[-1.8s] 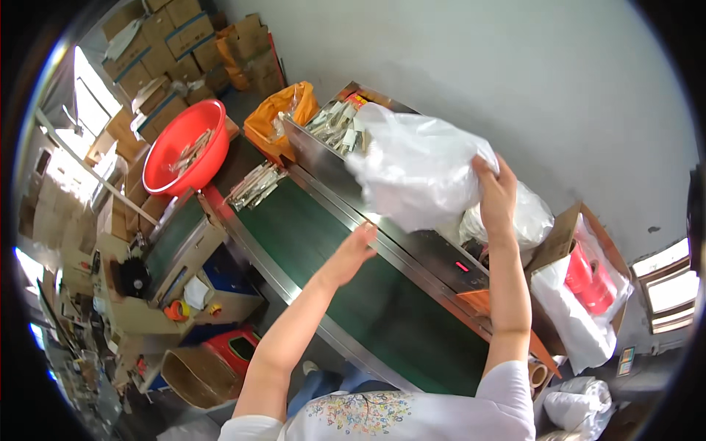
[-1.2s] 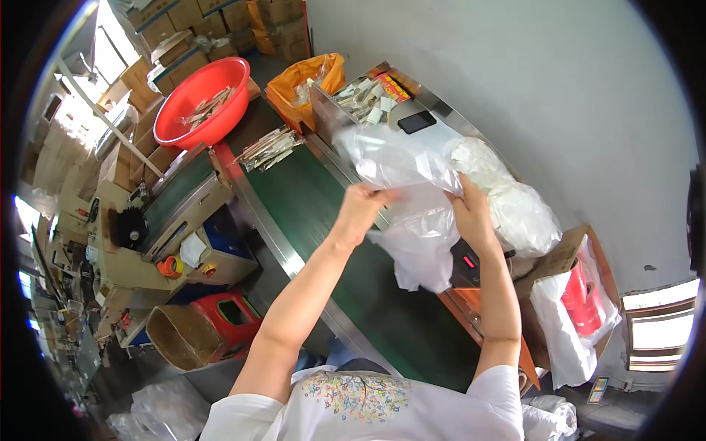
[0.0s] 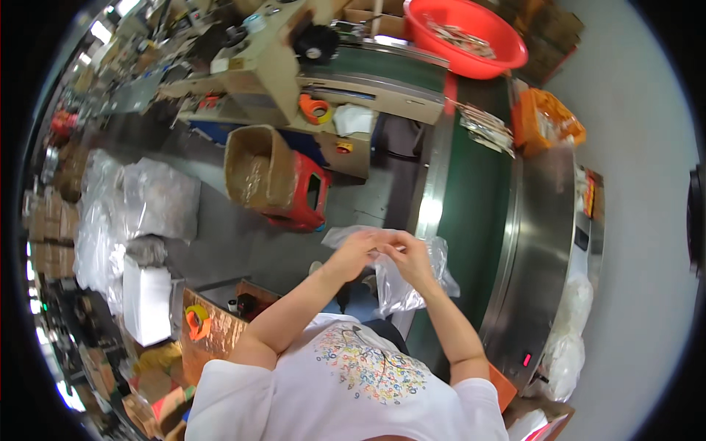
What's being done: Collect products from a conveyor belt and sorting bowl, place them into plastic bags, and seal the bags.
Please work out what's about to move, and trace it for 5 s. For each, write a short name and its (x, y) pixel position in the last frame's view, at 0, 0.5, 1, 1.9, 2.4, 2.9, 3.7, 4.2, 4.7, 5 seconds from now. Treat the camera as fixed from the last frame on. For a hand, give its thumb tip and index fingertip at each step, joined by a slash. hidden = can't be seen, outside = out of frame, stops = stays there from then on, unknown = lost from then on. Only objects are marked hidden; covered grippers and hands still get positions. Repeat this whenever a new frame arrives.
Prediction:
large clear plastic bag: (399, 270) (273, 237) (270, 171) (287, 194) (261, 175) (255, 163) stops
left hand: (379, 250)/(383, 238) (215, 240)/(220, 244) (240, 149)/(240, 157) (256, 211)/(257, 212) (225, 200)/(228, 204) (208, 143)/(211, 135) (217, 126)/(222, 127) (193, 69)/(194, 64) stops
right hand: (388, 248)/(390, 243) (310, 220)/(317, 221) (314, 153)/(321, 164) (317, 208)/(319, 209) (269, 157)/(275, 158) (248, 64)/(246, 69) (269, 73)/(266, 73) (271, 83)/(272, 86) (169, 71)/(172, 69) (169, 77)/(175, 74)

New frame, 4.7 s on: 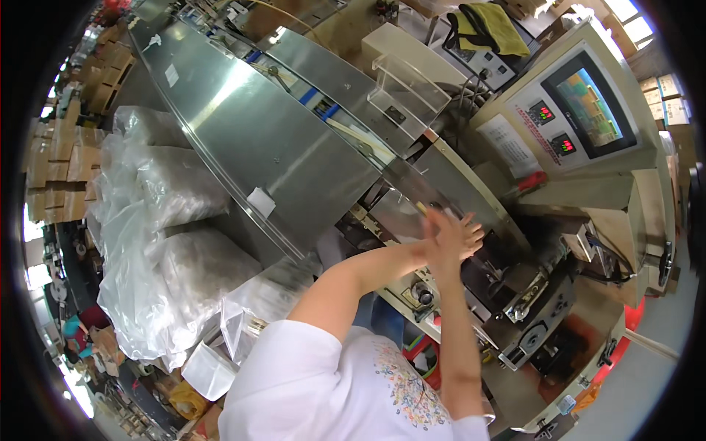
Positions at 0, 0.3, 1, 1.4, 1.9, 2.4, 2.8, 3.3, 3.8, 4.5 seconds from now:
left hand: (473, 250)/(472, 243) (476, 251)/(476, 246) (473, 257)/(475, 250) (464, 250)/(471, 239) (468, 246)/(473, 236) (502, 410)/(517, 397) (529, 395)/(527, 378) (509, 418)/(503, 419) (529, 419)/(534, 414) (545, 404)/(544, 400)
right hand: (429, 228)/(434, 217) (398, 194)/(410, 188) (443, 261)/(447, 254) (428, 327)/(432, 322) (436, 352)/(438, 347) (399, 427)/(400, 424) outside outside (517, 436)/(515, 433) (544, 403)/(542, 402)

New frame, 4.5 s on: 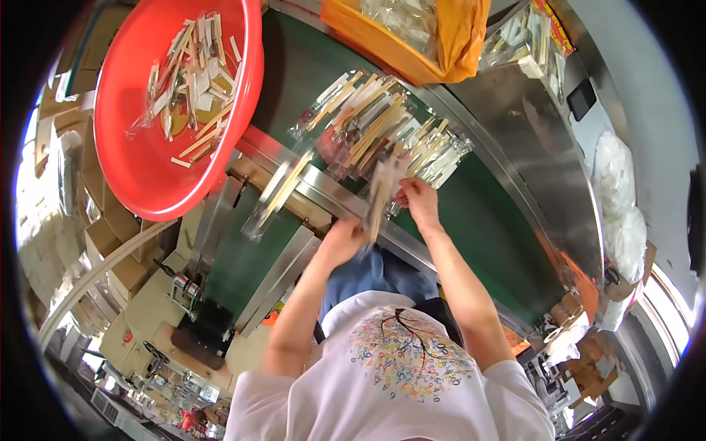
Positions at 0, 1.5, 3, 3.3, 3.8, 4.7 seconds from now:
bunch of wrapped chopstick packets: (392, 138) (432, 168) (488, 233) (484, 228) (451, 164) (447, 185)
left hand: (360, 229)/(356, 226) (311, 150)/(313, 151) (435, 197)/(432, 169) (451, 227)/(445, 202) (342, 291)/(324, 290) (321, 304)/(294, 294)
right hand: (401, 182)/(397, 185) (489, 159)/(482, 148) (507, 266)/(511, 273) (505, 233)/(511, 242) (470, 168)/(483, 173) (329, 295)/(331, 278)

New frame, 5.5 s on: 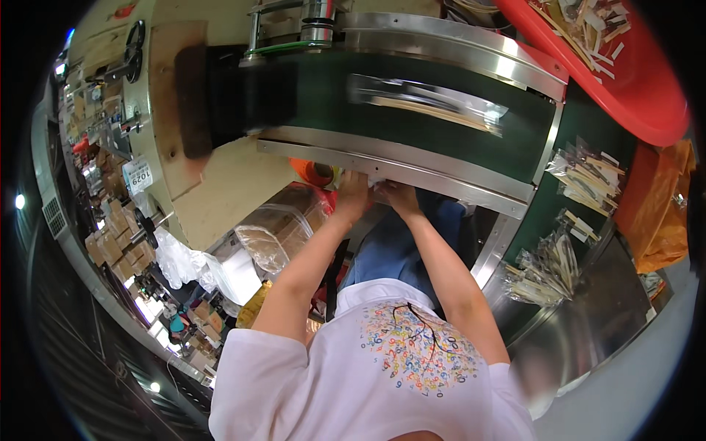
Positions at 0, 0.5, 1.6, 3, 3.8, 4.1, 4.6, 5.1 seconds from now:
crumpled clear plastic wrappers: hidden hidden (581, 14) outside hidden hidden hidden hidden
left hand: (371, 188)/(365, 171) (357, 179)/(342, 153) (537, 11)/outside outside unknown
right hand: (378, 185)/(379, 177) (417, 203)/(417, 194) (567, 25)/(572, 35) (568, 15)/(575, 20) (572, 5)/(572, 16) (595, 48)/(596, 55) (594, 7)/(591, 11) (590, 16)/(593, 26)

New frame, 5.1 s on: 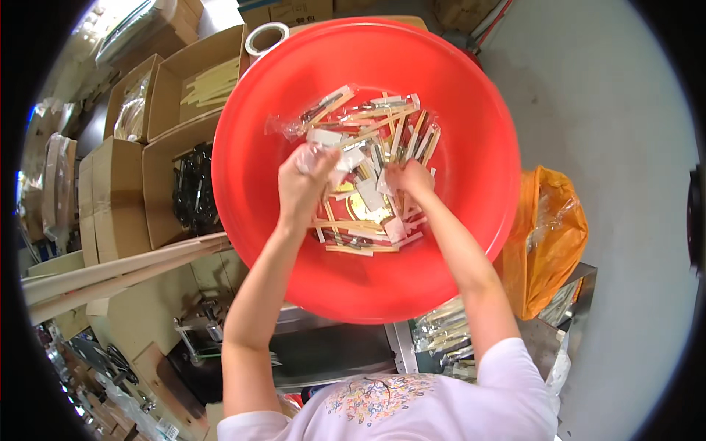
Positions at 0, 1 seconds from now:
crumpled clear plastic wrappers: (313, 161) (338, 137)
left hand: (336, 150)/(333, 157) (364, 144)/(358, 132)

